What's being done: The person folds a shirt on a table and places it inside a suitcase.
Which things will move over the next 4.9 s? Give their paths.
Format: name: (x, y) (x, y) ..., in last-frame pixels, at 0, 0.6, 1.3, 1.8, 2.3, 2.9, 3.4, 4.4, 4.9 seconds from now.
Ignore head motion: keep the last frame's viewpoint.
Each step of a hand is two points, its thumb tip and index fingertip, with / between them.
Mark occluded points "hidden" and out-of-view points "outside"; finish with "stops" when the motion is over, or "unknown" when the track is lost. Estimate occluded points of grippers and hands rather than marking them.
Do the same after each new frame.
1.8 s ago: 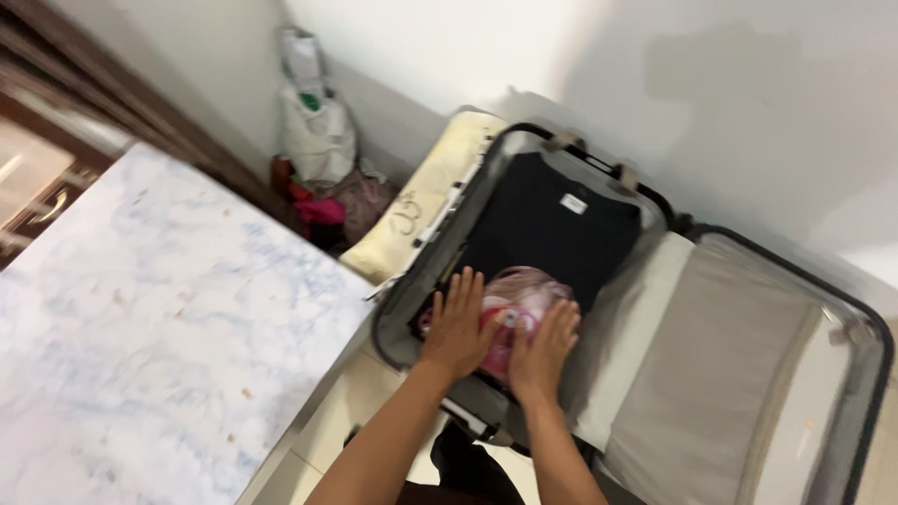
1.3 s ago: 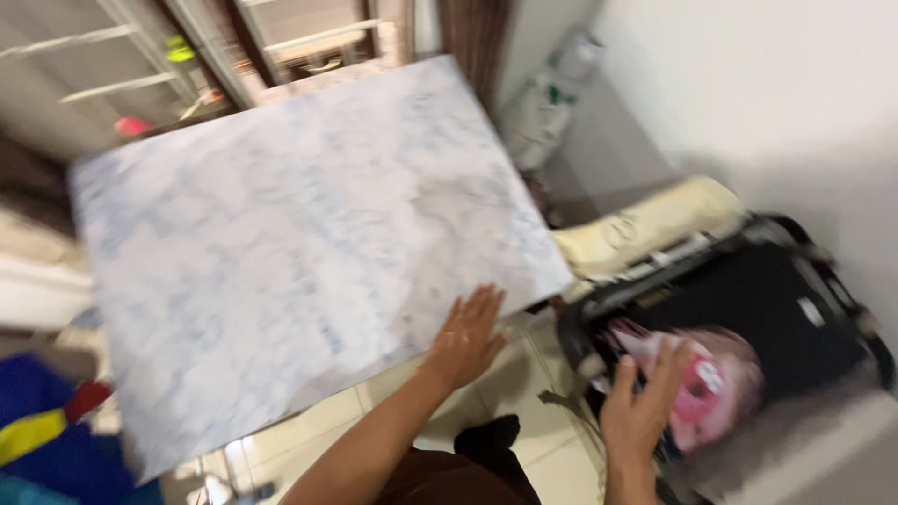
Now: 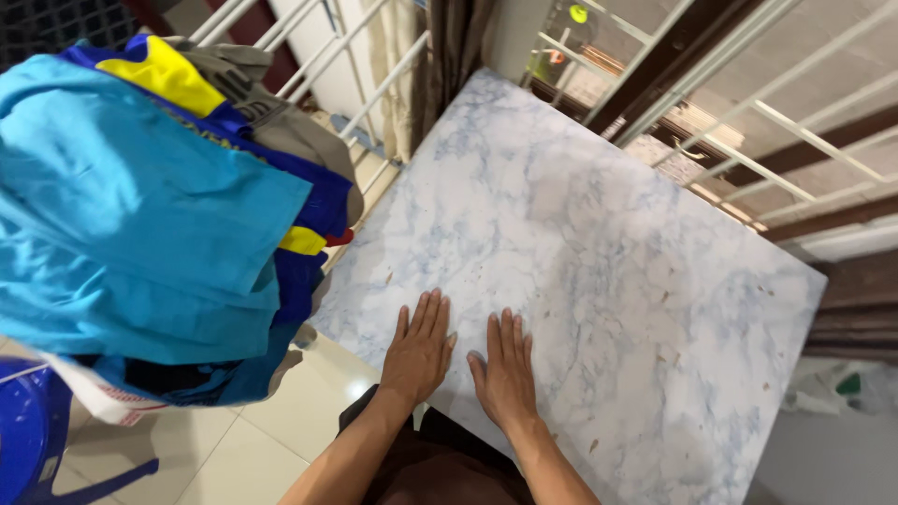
turquoise T-shirt: (140, 210) (140, 210) (140, 210) (166, 289) (331, 285) (556, 388) (665, 418) (594, 281) (577, 309)
left hand: (452, 338)/(442, 299) (353, 325)/(324, 276) (159, 301)/(109, 274) (166, 299)/(155, 278) (283, 278)/(316, 277) (566, 444)/(552, 439) (657, 386)/(634, 316) (507, 344)/(477, 344) (444, 390)/(430, 389)
right hand: (471, 356)/(495, 318) (373, 314)/(374, 263) (205, 306)/(184, 262) (239, 255)/(242, 251) (534, 323)/(531, 326) (647, 365)/(585, 354) (709, 404)/(693, 391) (636, 389)/(675, 371) (720, 458)/(710, 437)

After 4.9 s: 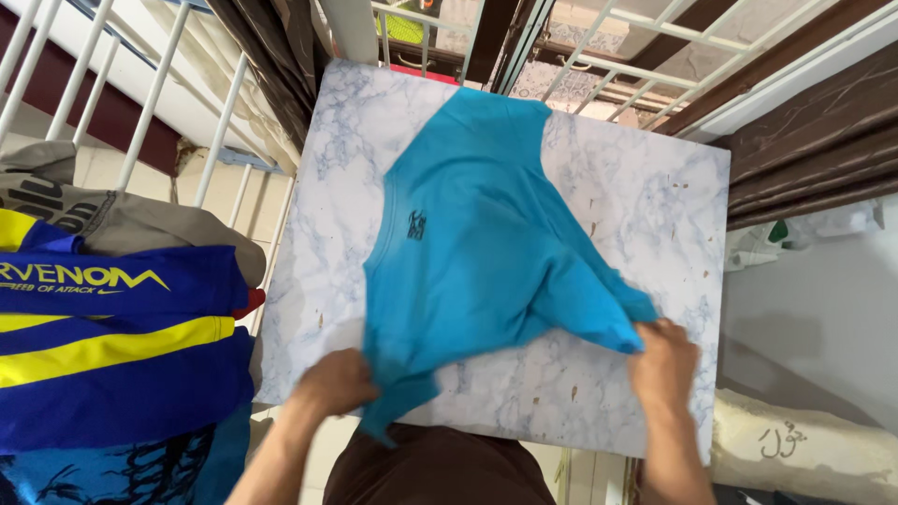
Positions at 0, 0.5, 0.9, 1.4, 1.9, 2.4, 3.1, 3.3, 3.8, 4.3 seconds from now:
turquoise T-shirt: (477, 260) (482, 289) (480, 287) (500, 244) (498, 205) (490, 200) (488, 213) (492, 210) (493, 235) (503, 276)
left hand: (370, 391)/(358, 395) (427, 300)/(414, 261) (522, 257)/(524, 218) (501, 167)/(485, 136) (487, 127)/(468, 96) (545, 184)/(533, 146) (545, 224)/(537, 186) (534, 267)/(530, 228) (461, 359)/(457, 323) (448, 406)/(448, 401)
right hand: (642, 349)/(630, 332) (611, 325)/(624, 301) (567, 310)/(595, 286) (569, 202)/(589, 175) (592, 145)/(609, 117) (617, 156)/(623, 146) (622, 280)/(639, 288) (632, 277)/(628, 270) (625, 339)/(647, 311) (664, 382)/(681, 372)

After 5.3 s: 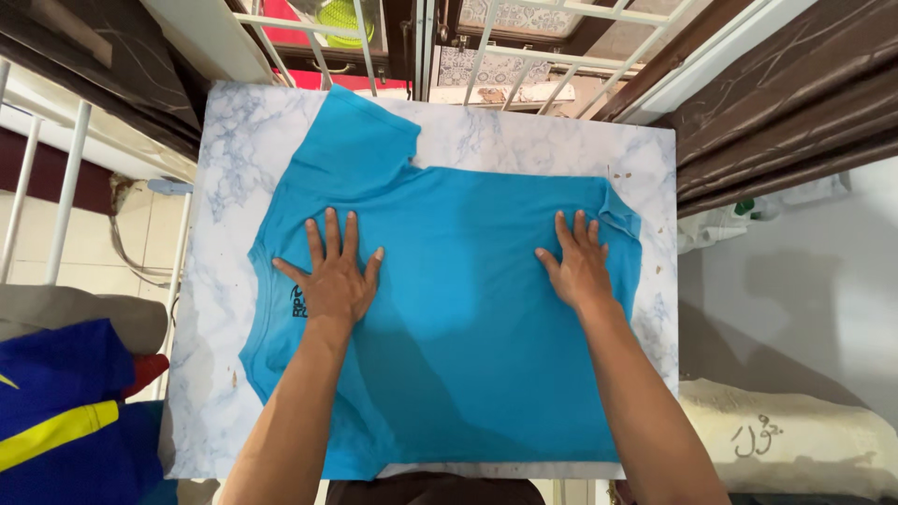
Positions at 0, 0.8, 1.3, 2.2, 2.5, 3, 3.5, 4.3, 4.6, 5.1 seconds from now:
turquoise T-shirt: (442, 309) (436, 289) stops
left hand: (379, 250)/(350, 213) (380, 172)/(359, 138) (386, 156)/(357, 123) (356, 371)/(326, 333) (298, 397)/(267, 366) (374, 403)/(365, 362) (301, 414)/(279, 374) (348, 392)/(315, 358) (400, 381)/(373, 343) (391, 407)/(367, 371)
right hand: (538, 250)/(561, 213) (558, 199)/(589, 167) (535, 202)/(559, 173) (535, 376)/(561, 343) (574, 406)/(604, 377) (400, 412)/(402, 374) (506, 398)/(524, 363) (598, 342)/(631, 315) (563, 317)/(584, 282) (558, 232)/(585, 196)

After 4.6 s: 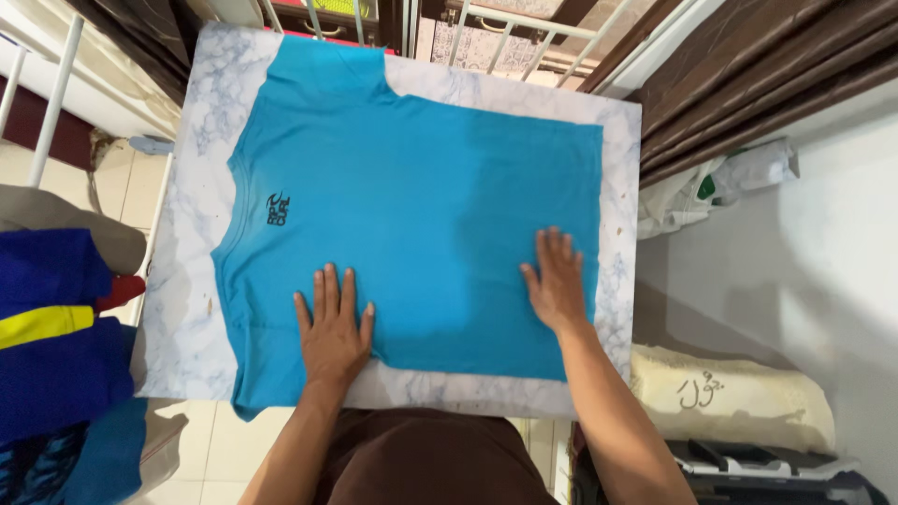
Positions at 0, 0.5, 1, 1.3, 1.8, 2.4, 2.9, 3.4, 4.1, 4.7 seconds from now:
left hand: (370, 308)/(346, 271) (360, 332)/(339, 298) (333, 395)/(324, 378) (322, 400)/(316, 397) (220, 327)/(214, 331) (229, 326)/(216, 338) (203, 326)/(176, 312) (221, 413)/(189, 403) (266, 428)/(264, 431) (237, 371)/(246, 358)
right hand: (528, 263)/(549, 231) (528, 187)/(554, 155) (510, 383)/(515, 363) (533, 377)/(536, 374) (542, 397)/(542, 393) (535, 397)/(537, 395) (533, 401)/(535, 397) (540, 409)/(542, 393) (535, 409)/(541, 397) (531, 399)/(536, 393)

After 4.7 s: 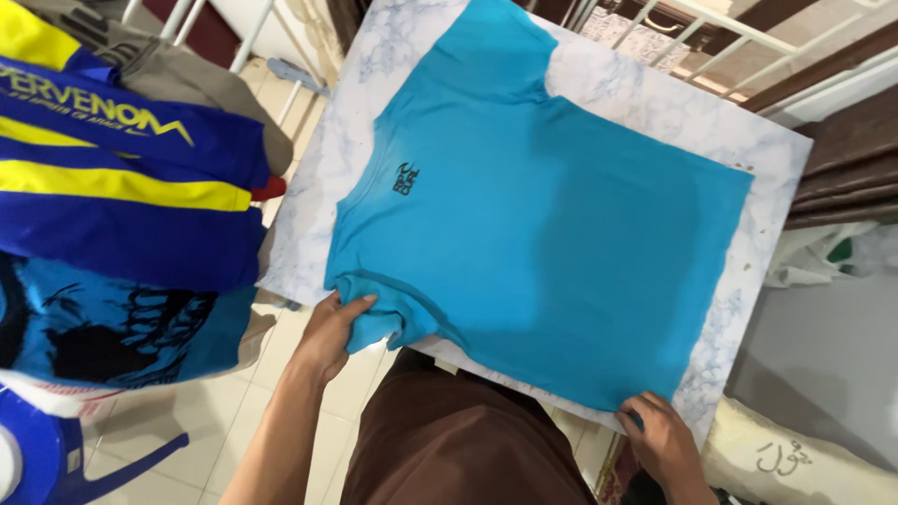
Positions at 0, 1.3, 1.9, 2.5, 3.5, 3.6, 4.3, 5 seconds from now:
turquoise T-shirt: (526, 231) (545, 203) (550, 191) (551, 201) (542, 211) (540, 210) stops
left hand: (371, 297)/(372, 288) (412, 184)/(407, 156) (431, 146)/(434, 149) (410, 167)/(398, 149) (373, 212)/(356, 216) (368, 216)/(351, 223) (472, 237)/(457, 199) (440, 238)/(405, 199)
right hand: (621, 414)/(626, 410) (695, 318)/(709, 316) (722, 307)/(727, 305) (707, 324)/(736, 321) (713, 328)/(724, 330) (717, 326)/(730, 328) (694, 297)/(702, 285) (536, 181)/(544, 155)

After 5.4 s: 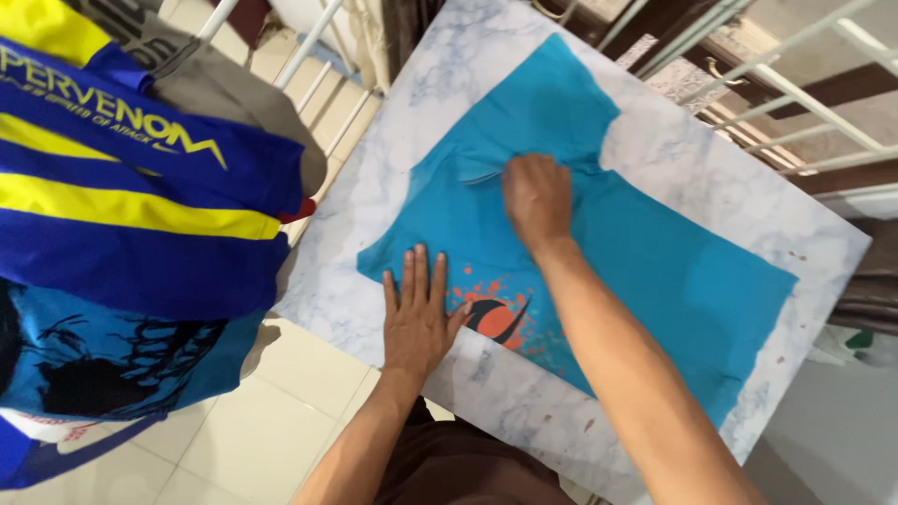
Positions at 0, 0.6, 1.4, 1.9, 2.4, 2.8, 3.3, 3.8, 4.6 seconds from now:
turquoise T-shirt: (568, 252) (578, 254) (575, 273) (569, 278) stops
left hand: (469, 305)/(437, 257) (478, 311)/(433, 246) (416, 234)/(430, 245) (433, 270)/(423, 249) (476, 281)/(484, 246) (474, 284)/(472, 237) (480, 287)/(475, 239) (612, 392)/(626, 349) (594, 359)/(614, 336)
right hand: (505, 178)/(511, 167) (508, 158)/(524, 155) (447, 328)/(459, 311) (504, 298)/(502, 314) (482, 297)/(499, 263) (531, 333)/(567, 301) (677, 399)/(717, 382) (608, 379)/(637, 350) (733, 420)/(770, 405)

